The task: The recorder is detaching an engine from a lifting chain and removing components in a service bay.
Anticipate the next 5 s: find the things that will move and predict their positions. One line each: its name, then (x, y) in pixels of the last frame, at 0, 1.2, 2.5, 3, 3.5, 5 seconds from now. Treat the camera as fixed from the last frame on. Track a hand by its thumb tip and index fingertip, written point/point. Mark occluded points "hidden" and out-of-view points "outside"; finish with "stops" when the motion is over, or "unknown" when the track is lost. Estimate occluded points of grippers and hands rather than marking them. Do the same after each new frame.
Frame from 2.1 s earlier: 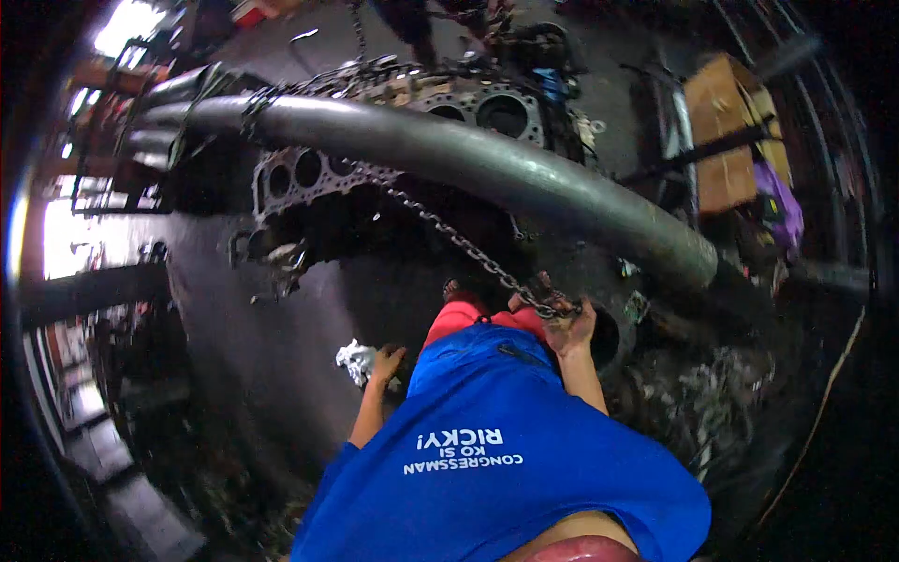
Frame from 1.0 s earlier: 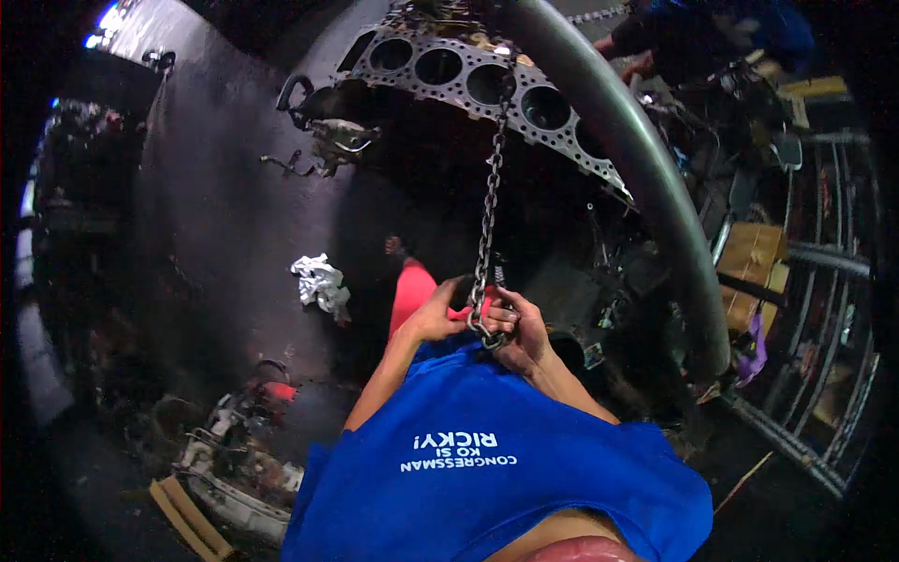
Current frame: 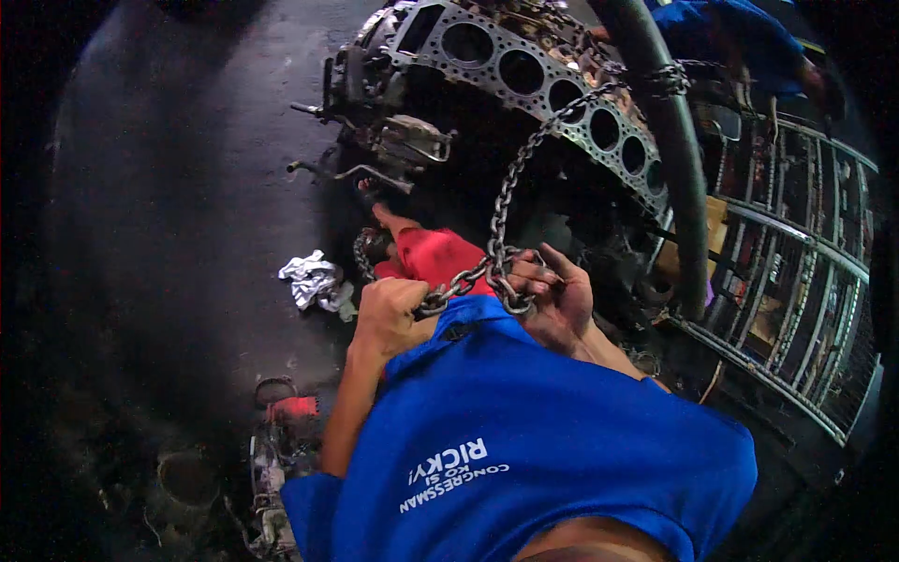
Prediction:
metal lifting chain with hook: (497, 236) (237, 158) (193, 233) (182, 153) (164, 209) (133, 133)
left hand: (443, 307)/(420, 306) (199, 236)/(190, 241) (159, 275)/(157, 276) (175, 194)/(184, 192) (89, 304)/(107, 326) (56, 210)/(66, 225)
right hand: (550, 246)/(542, 257) (289, 309)/(297, 271) (138, 385)/(146, 393) (71, 348)/(82, 352) (79, 332)/(88, 336) (37, 239)/(45, 247)

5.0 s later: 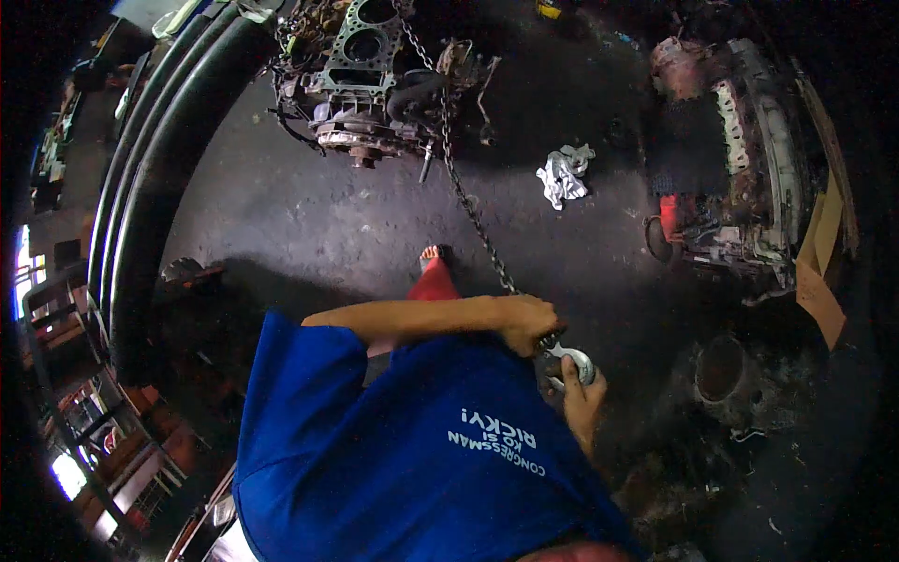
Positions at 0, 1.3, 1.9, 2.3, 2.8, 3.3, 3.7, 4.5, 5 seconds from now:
metal lifting chain with hook: (480, 232) (506, 210) (445, 188) (477, 190) (467, 131) (507, 81) (316, 60) (303, 107) (324, 120)
left hand: (534, 350)/(548, 334) (485, 262)/(479, 257) (454, 231)/(465, 219) (468, 232)/(470, 219) (503, 151)/(504, 142) (567, 38)/(558, 39) (339, 39)/(336, 35) (321, 121)/(305, 132) (349, 133)/(341, 136)
right hand: (567, 358)/(570, 356) (521, 269)/(527, 271) (583, 303)/(586, 306) (630, 275)/(614, 288) (599, 255)/(586, 269) (618, 162)/(599, 172) (537, 120)/(526, 134) (378, 131)/(374, 137) (393, 140)/(376, 130)

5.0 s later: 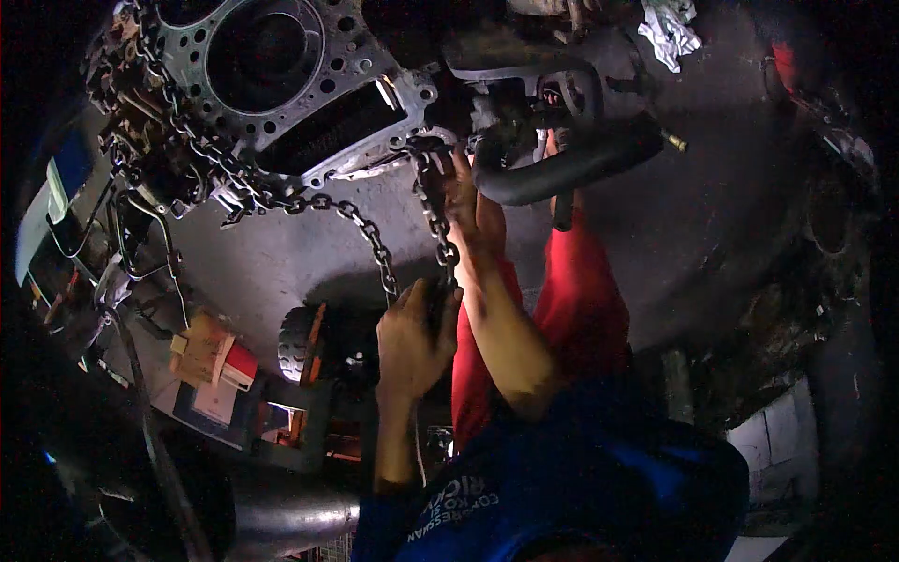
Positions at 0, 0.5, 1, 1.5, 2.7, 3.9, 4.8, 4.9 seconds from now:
metal lifting chain with hook: (368, 232) (426, 194) (394, 193) (432, 147) (379, 218) (364, 231) (351, 123) (331, 136)
left hand: (470, 291)/(452, 290) (498, 322)/(484, 299) (487, 271)/(479, 240) (466, 236)/(444, 211) (417, 240)/(400, 230) (386, 374)/(340, 350) (469, 171)/(454, 155) (448, 173)/(436, 159)
right hand: (502, 148)/(456, 141) (510, 124)/(472, 111) (536, 153)/(506, 137) (597, 117)/(590, 114) (499, 102)/(486, 86) (476, 81)/(467, 69) (565, 88)/(552, 79) (549, 85)/(536, 76)

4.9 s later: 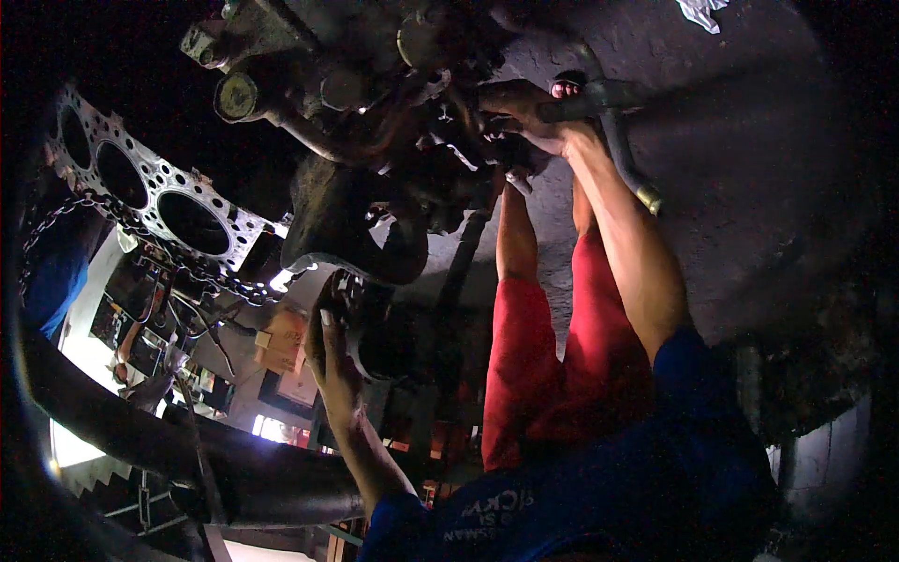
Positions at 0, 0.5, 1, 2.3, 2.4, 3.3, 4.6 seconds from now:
metal lifting chain with hook: (253, 292) (255, 289) (250, 301) (285, 302) (283, 304) (286, 196) (283, 203)
left hand: (327, 311)/(335, 283) (356, 278)/(366, 254) (354, 321)/(374, 292) (341, 230)/(341, 228) (341, 248)/(339, 244) (342, 256)/(351, 228) (400, 223)/(376, 179)
right hand: (497, 110)/(484, 102) (467, 113)/(453, 117) (430, 143)/(431, 117) unknown

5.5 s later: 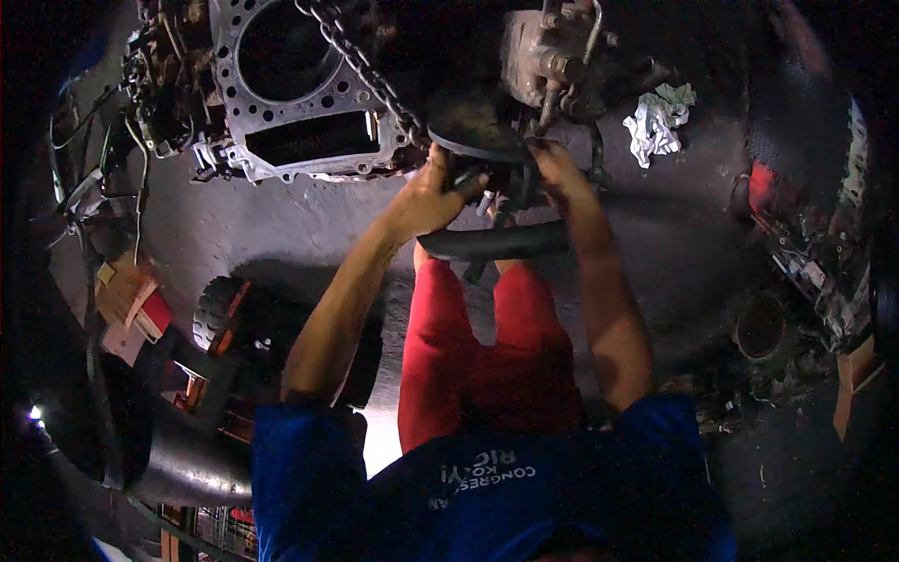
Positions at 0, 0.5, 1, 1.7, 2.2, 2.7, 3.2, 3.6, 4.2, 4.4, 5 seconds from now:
metal lifting chain with hook: (393, 107) (396, 115) (467, 89) (401, 174) (350, 180) (369, 178) (345, 178) (439, 70) (353, 58) (346, 60) (229, 34)
left hand: (474, 173)/(468, 147) (402, 181)/(399, 171) (482, 153)/(491, 134) (386, 210)/(385, 193) (361, 222)/(360, 208) (380, 232)/(380, 232) (378, 228)/(374, 210) (519, 167)/(506, 137) (499, 152)/(493, 123) (486, 163)/(483, 137) outside
right hand: (509, 146)/(501, 148) (508, 183)/(504, 153) (581, 151)/(575, 146) (537, 156)/(530, 154) (530, 148)/(530, 152) (551, 148)/(549, 140) (656, 161)/(635, 148) (622, 137)/(624, 127) (500, 133)/(486, 116) (497, 129)/(483, 112) (630, 184)/(623, 168)

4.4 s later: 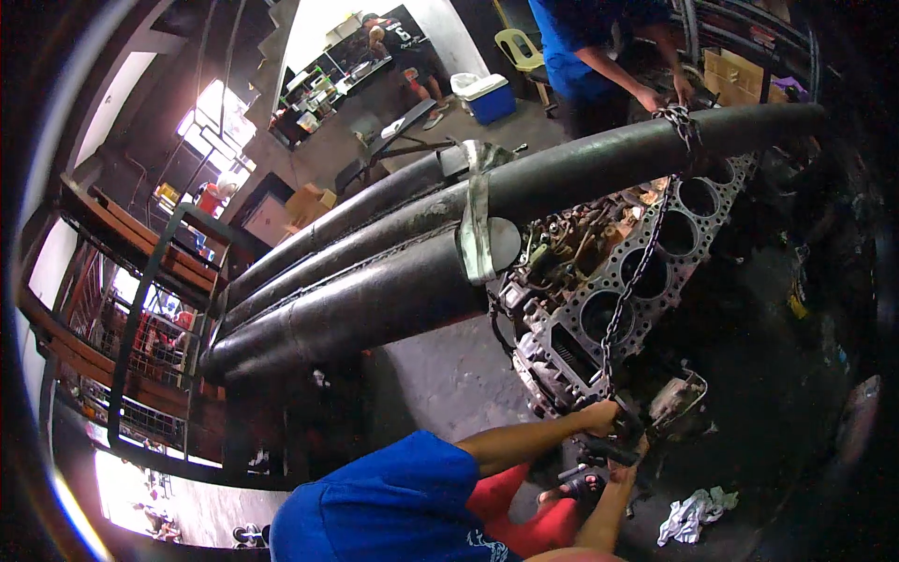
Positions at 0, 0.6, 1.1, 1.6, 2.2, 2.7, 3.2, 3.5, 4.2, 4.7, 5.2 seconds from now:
metal lifting chain with hook: (610, 344) (644, 316) (598, 340) (586, 354) (581, 343) (598, 349) (615, 352) (601, 363) (615, 355) (608, 358) (616, 363)
left hand: (615, 432)/(620, 423) (627, 429)/(632, 411) outside outside/(686, 516) (643, 524)/(669, 508) (632, 501)/(680, 459) (633, 535)/(663, 516) (669, 507)/(672, 498) (660, 503)/(688, 475) (624, 513)/(646, 507) (637, 481)/(670, 451)
right hand: (626, 428)/(626, 417) (664, 486)/(665, 480) outside/(660, 560) outside (684, 523)/(706, 527) (703, 521)/(699, 526) (706, 517)/(718, 513) (678, 525)/(706, 505) (692, 484)/(709, 477) (652, 493)/(684, 472) (667, 467)/(648, 478)

